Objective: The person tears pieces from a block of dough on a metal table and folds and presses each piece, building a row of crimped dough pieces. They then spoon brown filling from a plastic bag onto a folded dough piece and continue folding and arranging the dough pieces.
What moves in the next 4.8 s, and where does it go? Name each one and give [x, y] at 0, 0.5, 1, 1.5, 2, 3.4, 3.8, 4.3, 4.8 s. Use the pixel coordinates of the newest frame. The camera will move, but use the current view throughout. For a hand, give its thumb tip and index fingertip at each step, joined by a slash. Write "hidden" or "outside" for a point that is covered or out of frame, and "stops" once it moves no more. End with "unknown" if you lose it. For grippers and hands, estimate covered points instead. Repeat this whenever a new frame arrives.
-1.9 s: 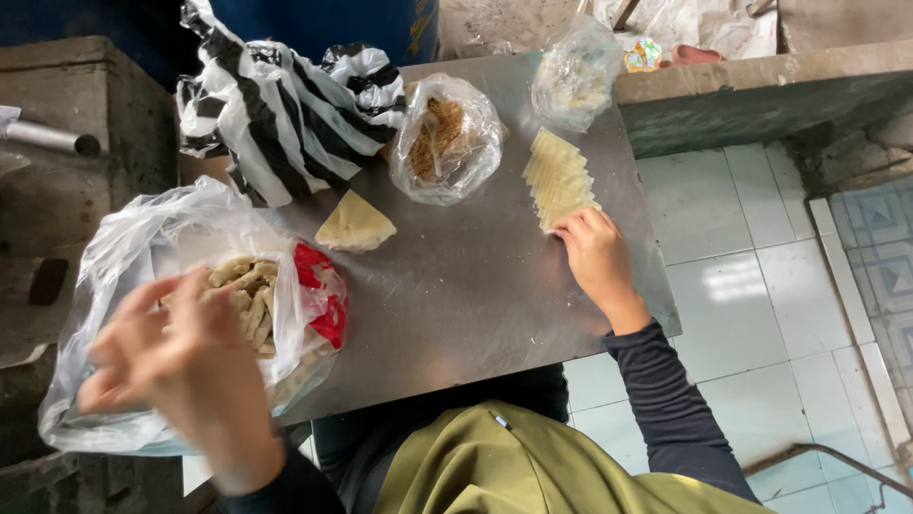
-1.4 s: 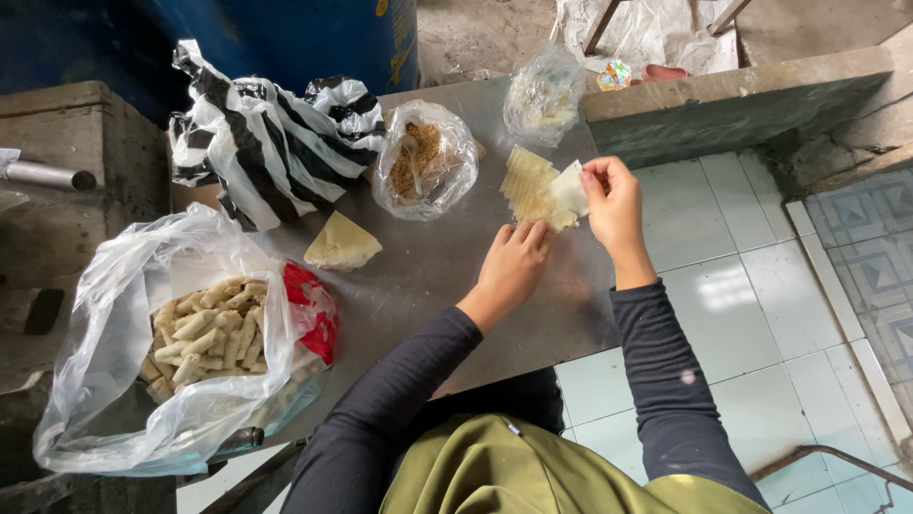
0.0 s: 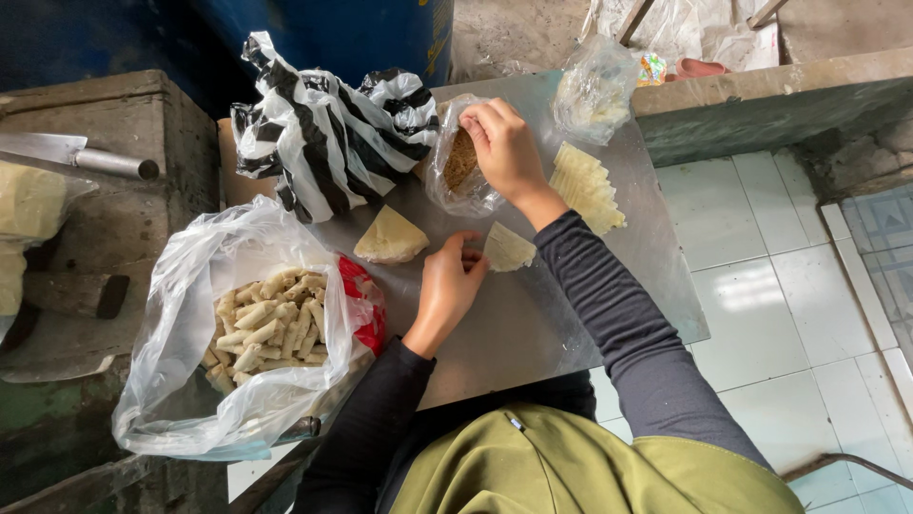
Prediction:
small clear plastic spoon: hidden [492, 135] [527, 241] [518, 270] [543, 199] [465, 164] stops
left hand: [485, 259]/[476, 235] [485, 262]/[475, 235] [484, 267]/[476, 236] [481, 260]/[475, 234] [482, 262]/[478, 235] [504, 286]/[497, 264] [494, 269]/[493, 266] [490, 259]/[487, 255] [497, 256]/[486, 251]
right hand: [466, 118]/[467, 118] [530, 115]/[516, 125] [570, 227]/[556, 230] [551, 287]/[538, 281] [596, 208]/[581, 205] [515, 268]/[517, 252] [514, 278]/[503, 262] [504, 252]/[504, 243] [503, 244]/[511, 236]

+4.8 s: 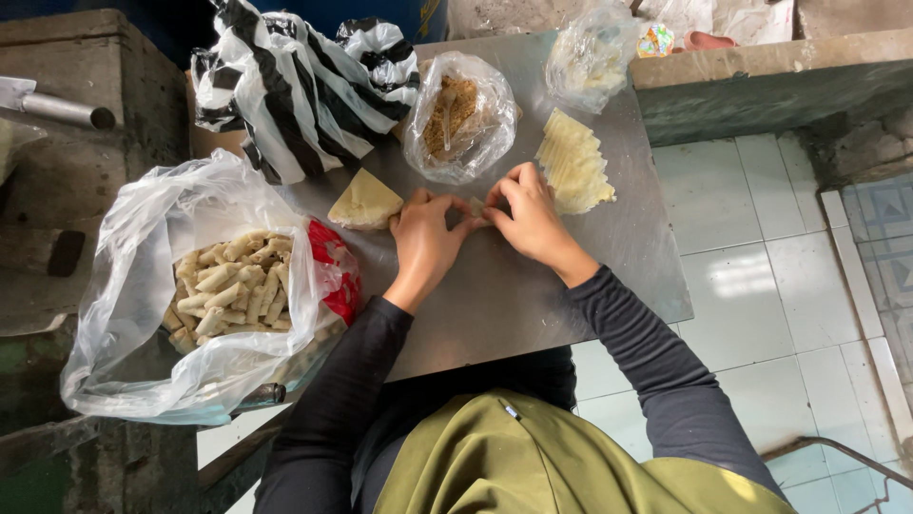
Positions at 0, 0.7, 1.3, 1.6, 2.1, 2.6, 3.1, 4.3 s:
thin pale dough wrapper: hidden hidden hidden hidden [579, 189] [585, 180] [491, 206] [490, 225]
small clear plastic spoon: [447, 127] [447, 127] [447, 127] [447, 127] [447, 127] [447, 127] [447, 127] [474, 92]
left hand: [477, 226]/[466, 221] [472, 223]/[466, 219] [461, 199]/[449, 189] [481, 223]/[469, 214] [186, 309]/[166, 321] [549, 223]/[573, 183] [466, 207]/[474, 207] [466, 233]/[461, 215]
right hand: [486, 214]/[494, 206] [491, 218]/[489, 209] [479, 198]/[490, 185] [547, 183]/[559, 178] [572, 206]/[573, 202] [596, 171]/[596, 172] [501, 207]/[498, 205] [492, 70]/[484, 81]

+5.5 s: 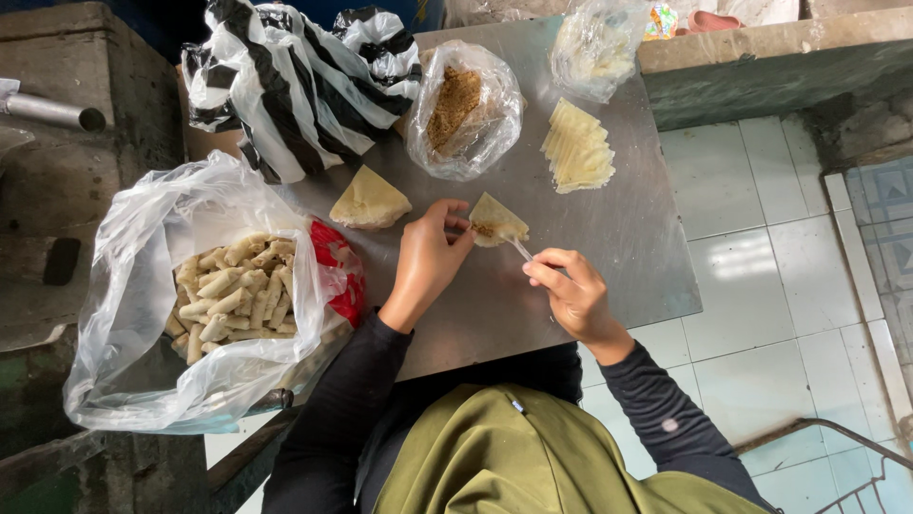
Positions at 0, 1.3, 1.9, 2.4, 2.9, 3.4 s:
small clear plastic spoon: [516, 246] [465, 122] stops
left hand: [471, 232]/[464, 205] [482, 233]/[475, 225] [478, 247]/[482, 235] [481, 231]/[480, 230] [481, 242]/[476, 229] [489, 216]/[485, 211]
right hand: [549, 271]/[528, 265] [501, 153]/[512, 125] [506, 239]/[511, 223] [505, 236]/[493, 224] [501, 236]/[505, 221] [500, 215]/[507, 207]

